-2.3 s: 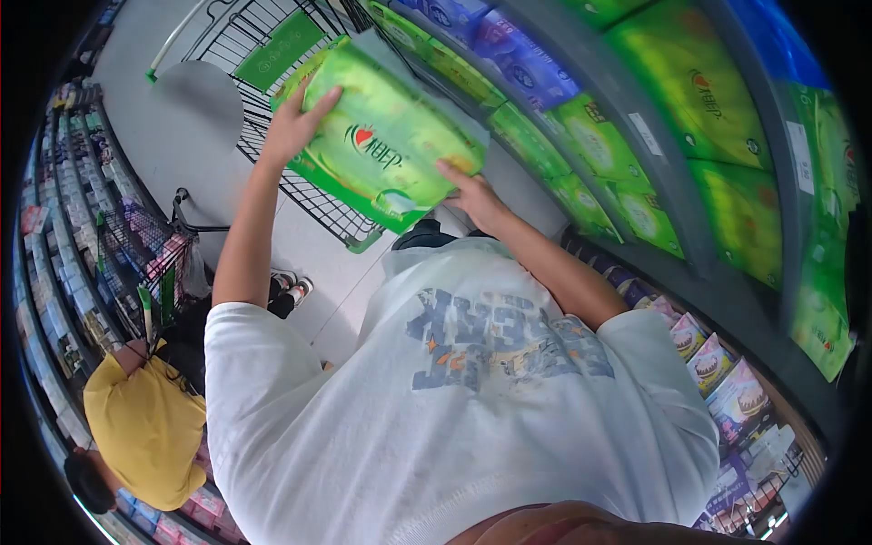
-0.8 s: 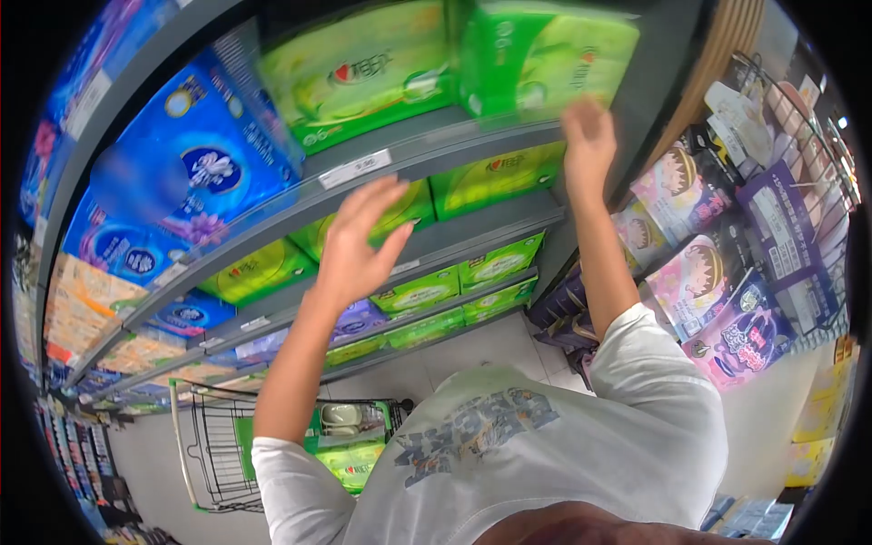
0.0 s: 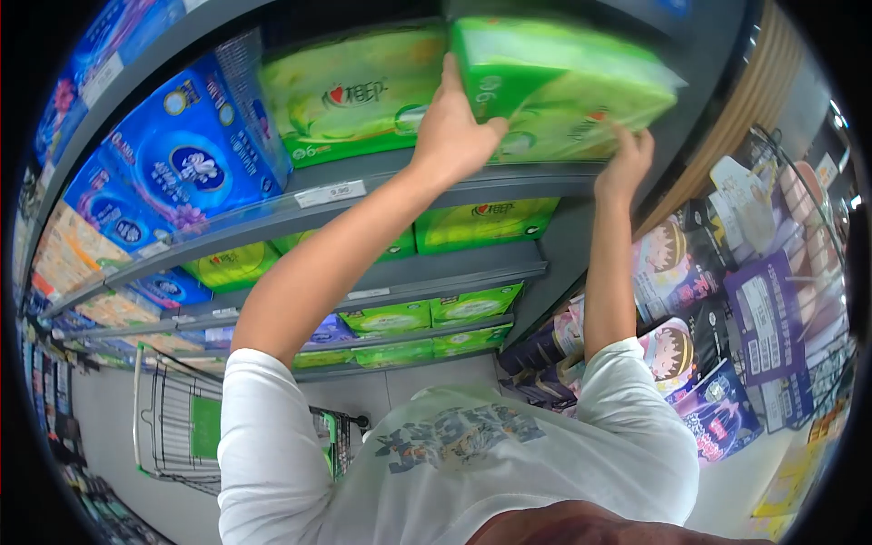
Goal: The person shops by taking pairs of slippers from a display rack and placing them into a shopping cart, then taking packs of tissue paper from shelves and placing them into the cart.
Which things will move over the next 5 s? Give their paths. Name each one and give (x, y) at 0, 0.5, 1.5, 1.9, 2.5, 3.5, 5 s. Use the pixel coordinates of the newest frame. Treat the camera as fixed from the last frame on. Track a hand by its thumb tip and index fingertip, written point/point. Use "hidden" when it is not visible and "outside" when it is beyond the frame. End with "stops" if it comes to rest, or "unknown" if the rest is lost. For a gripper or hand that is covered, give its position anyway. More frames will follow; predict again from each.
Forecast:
wire shopping cart with green trim: (202, 422) (202, 422) (202, 422) (202, 422) (176, 443) (180, 452) (168, 456)
green tissue pack with bright green sides: (561, 93) (355, 179) (284, 464) (305, 425) (302, 416) stops
left hand: (497, 120)/(450, 57) (254, 268)/(117, 183) (234, 472)/(236, 463) (280, 439)/(272, 433) (316, 496)/(312, 490) (329, 502)/(325, 491) (330, 499)/(324, 490)
right hand: (617, 123)/(630, 117) (508, 175)/(484, 130) (286, 459)/(292, 462) (316, 441)/(325, 441) (411, 427)/(420, 425) outside/(190, 541) outside

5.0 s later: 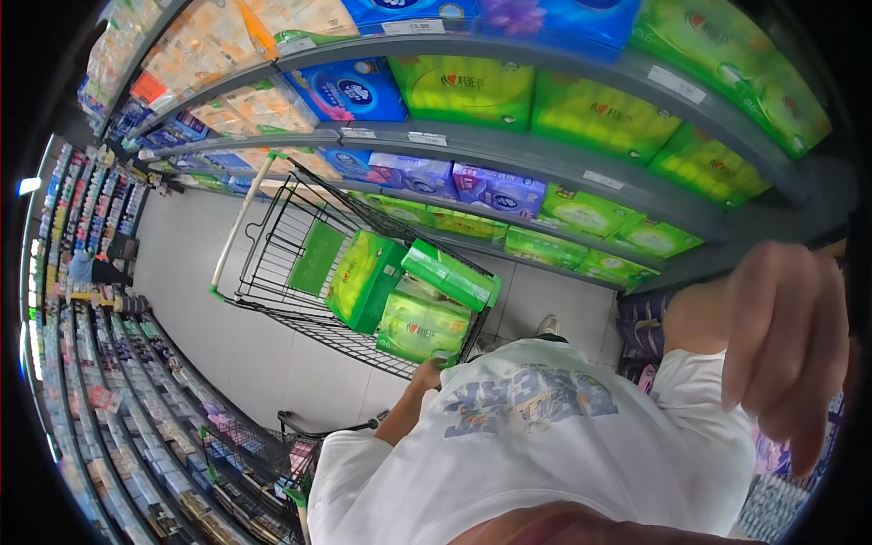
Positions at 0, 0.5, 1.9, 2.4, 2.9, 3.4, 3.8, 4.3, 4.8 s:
wire shopping cart with green trim: (352, 272) (348, 277) (341, 281) (310, 268) (281, 250) (251, 236) (237, 232) (226, 230) (213, 229)
left hand: (450, 372)/(444, 360) (449, 378)/(446, 368) (439, 367)/(429, 371) (404, 338)/(394, 354) (359, 310)/(358, 320) (333, 298)/(317, 285) (310, 295)/(288, 280) (283, 282)/(280, 269) (271, 273)/(272, 267)
right hand: (777, 476)/(800, 447) (549, 260)/(543, 259) (568, 296)/(570, 297) (545, 291)/(547, 296) (516, 269)/(520, 271) (441, 236)/(444, 239) (425, 227)/(428, 228) (412, 243)/(417, 246) (332, 226)/(336, 228)

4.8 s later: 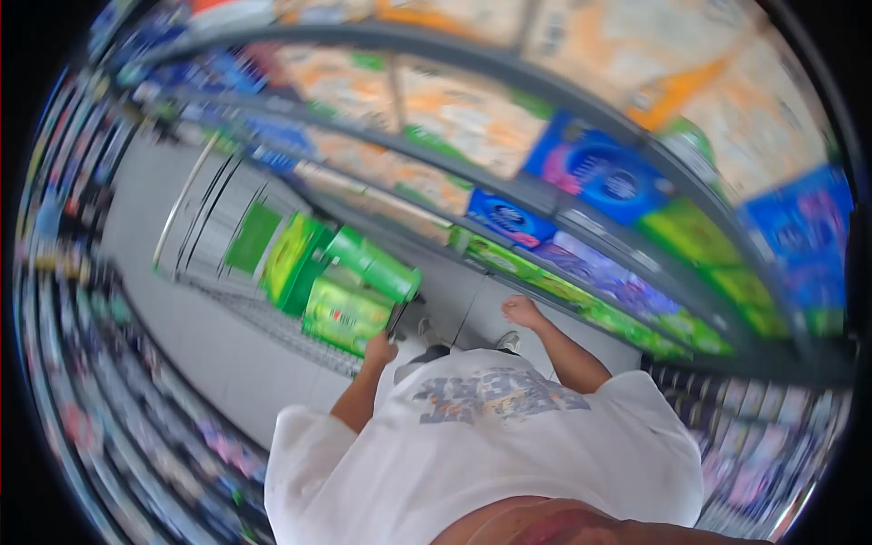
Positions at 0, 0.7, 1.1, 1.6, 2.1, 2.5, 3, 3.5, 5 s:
cream tissue pack with green corners: (749, 136) (749, 136) (750, 119) (752, 115) (775, 152) (794, 170) (634, 159) (387, 294) (262, 290)
left hand: (393, 346)/(389, 335) (653, 188)/(665, 157) (737, 155)/(744, 95) (746, 133)/(725, 73) (740, 162)/(729, 109) (757, 167)/(731, 116) (569, 274)/(537, 175) (360, 325)/(363, 315) (392, 185)/(389, 172)
right hand: (501, 308)/(500, 307) (756, 216)/(766, 204) (767, 196)/(791, 193) (764, 181)/(793, 184) (773, 218)/(798, 219) (798, 230)/(811, 224) (697, 260)/(700, 213) (416, 291)/(417, 257) (489, 197)/(487, 185)

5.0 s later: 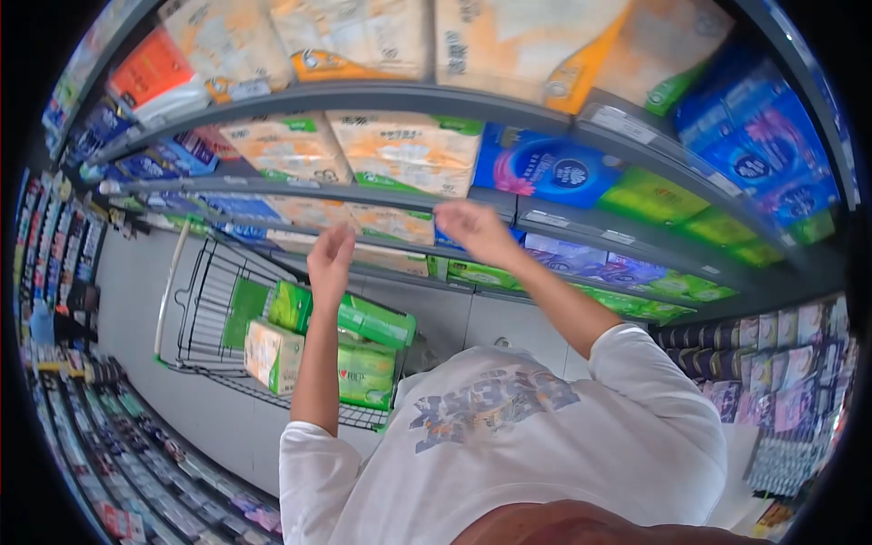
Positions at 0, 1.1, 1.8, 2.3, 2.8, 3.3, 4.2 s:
cream and orange tissue pack with flower emblem: (525, 48) (539, 5) (598, 2) (373, 203) (350, 370) (259, 317) (266, 300)
left hand: (350, 239)/(345, 226) (479, 30)/outside (446, 9)/outside (290, 301)/(264, 269) (356, 399)/(359, 391) (264, 344)/(270, 337) (398, 387)/(392, 391)
right hand: (442, 226)/(438, 215) (595, 59)/(630, 24) (630, 26)/(666, 3) (392, 191)/(394, 136) (372, 356)/(366, 335) (272, 299)/(278, 283) (496, 306)/(499, 309)

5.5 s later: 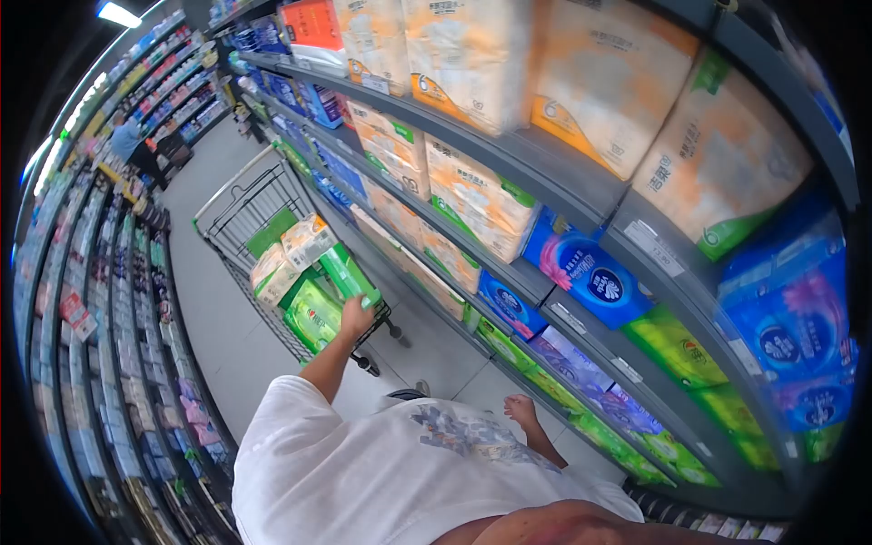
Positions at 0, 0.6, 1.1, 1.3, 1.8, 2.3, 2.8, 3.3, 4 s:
wire shopping cart with green trim: (289, 259) (258, 252) stops
cream tissue six-pack with orange band: (466, 57) (488, 63) (512, 71) (505, 76) (389, 136) (307, 196) (294, 298) stops
left hand: (371, 307)/(365, 295) (396, 71)/(390, 50) (402, 48)/(408, 31) (379, 56)/(377, 34) unknown
right hand: (507, 399)/(506, 399) (482, 106)/(512, 92) (456, 74)/(496, 62) (439, 80)/(481, 69) unknown

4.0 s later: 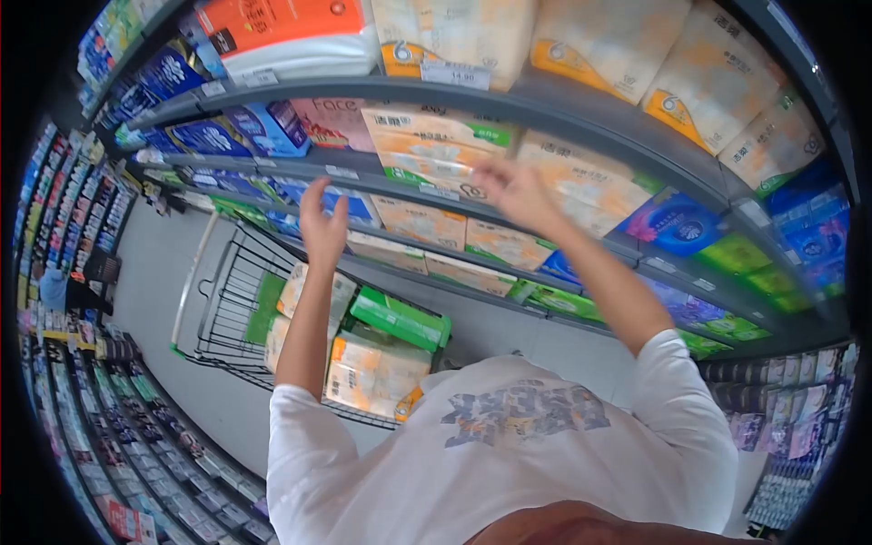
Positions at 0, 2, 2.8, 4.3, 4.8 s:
wire shopping cart with green trim: (293, 320) (293, 320) (293, 320) (316, 330) (299, 332)
cream tissue six-pack with orange band: (452, 38) (359, 207) (289, 352) (279, 352) (279, 352)
left hand: (341, 202)/(327, 183) (201, 322)/(186, 248) (274, 394)/(275, 392) (440, 367)/(425, 376) (434, 374)/(427, 379)
right hand: (476, 185)/(476, 170) (357, 135)/(351, 100) (280, 363)/(281, 350) (555, 360)/(560, 365) (539, 363)/(541, 365)

